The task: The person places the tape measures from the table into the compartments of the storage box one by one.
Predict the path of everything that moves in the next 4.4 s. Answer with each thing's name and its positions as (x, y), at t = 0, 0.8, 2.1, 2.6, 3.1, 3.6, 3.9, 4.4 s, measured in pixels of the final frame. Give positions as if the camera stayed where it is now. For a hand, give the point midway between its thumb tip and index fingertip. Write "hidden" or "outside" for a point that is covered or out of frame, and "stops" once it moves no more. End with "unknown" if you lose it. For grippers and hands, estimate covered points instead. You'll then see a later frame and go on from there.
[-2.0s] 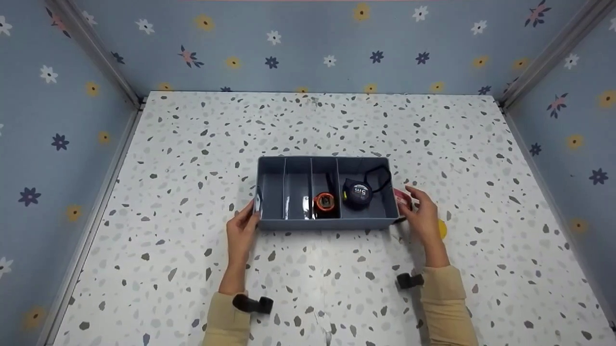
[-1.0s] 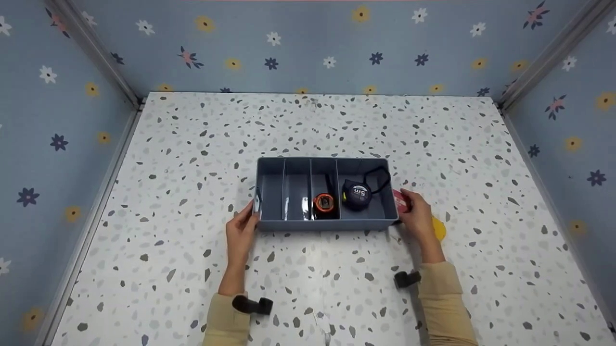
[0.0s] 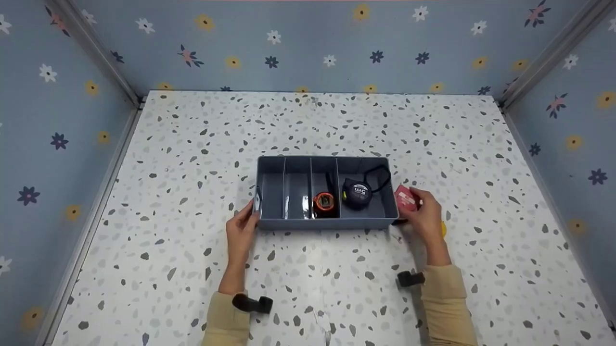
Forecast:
red tape measure: (405, 198) (413, 195) (397, 195) (382, 195) (366, 194) (350, 193) (341, 193) (325, 194)
right hand: (398, 193) (405, 190) (387, 190) (371, 190) (356, 190) (340, 190) (331, 188) (315, 189)

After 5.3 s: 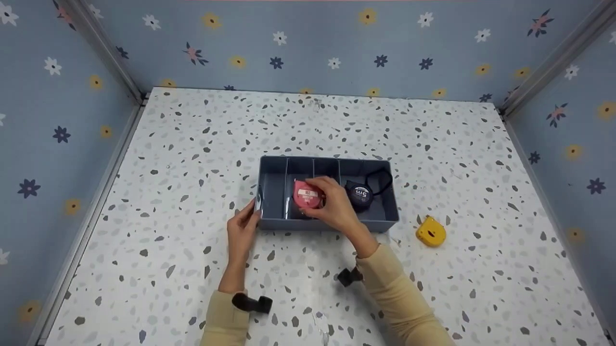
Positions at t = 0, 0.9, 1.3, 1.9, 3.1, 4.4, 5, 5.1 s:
red tape measure: (307, 195) (300, 198) (300, 198) (298, 201) (294, 205) stops
right hand: (297, 191) (288, 193) (289, 194) (290, 196) stops

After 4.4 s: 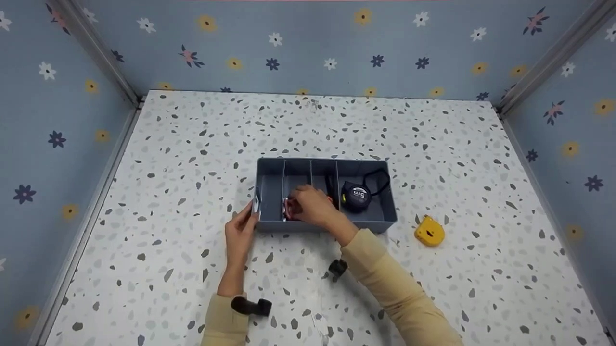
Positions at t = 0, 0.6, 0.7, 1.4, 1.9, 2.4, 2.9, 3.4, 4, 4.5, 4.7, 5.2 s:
right hand: (285, 203) (286, 203) (287, 203) (307, 204) (333, 202) (362, 200) (386, 206) (403, 209) (417, 216) (420, 221) stops

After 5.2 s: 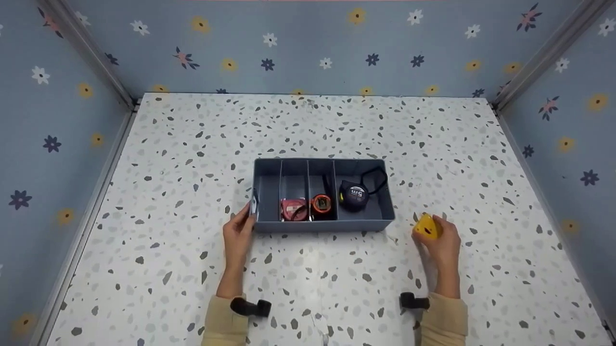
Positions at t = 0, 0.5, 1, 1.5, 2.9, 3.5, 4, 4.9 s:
yellow tape measure: (426, 228) (427, 225) (423, 219) (420, 214) (366, 208) (345, 207) (325, 210) (300, 211)
right hand: (419, 220) (419, 217) (415, 212) (410, 206) (356, 199) (335, 199) (316, 203) (289, 205)

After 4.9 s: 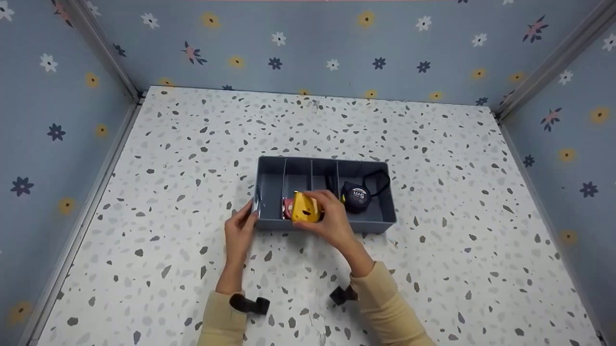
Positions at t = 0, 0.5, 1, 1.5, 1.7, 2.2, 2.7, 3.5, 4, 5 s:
yellow tape measure: (306, 209) (289, 201) (280, 197) (270, 195) (268, 196) (267, 196) (267, 196) (267, 196) (267, 197) (265, 202)
right hand: (292, 203) (275, 196) (266, 192) (257, 190) (255, 190) (255, 191) (255, 190) (256, 191) (255, 193) (254, 198)

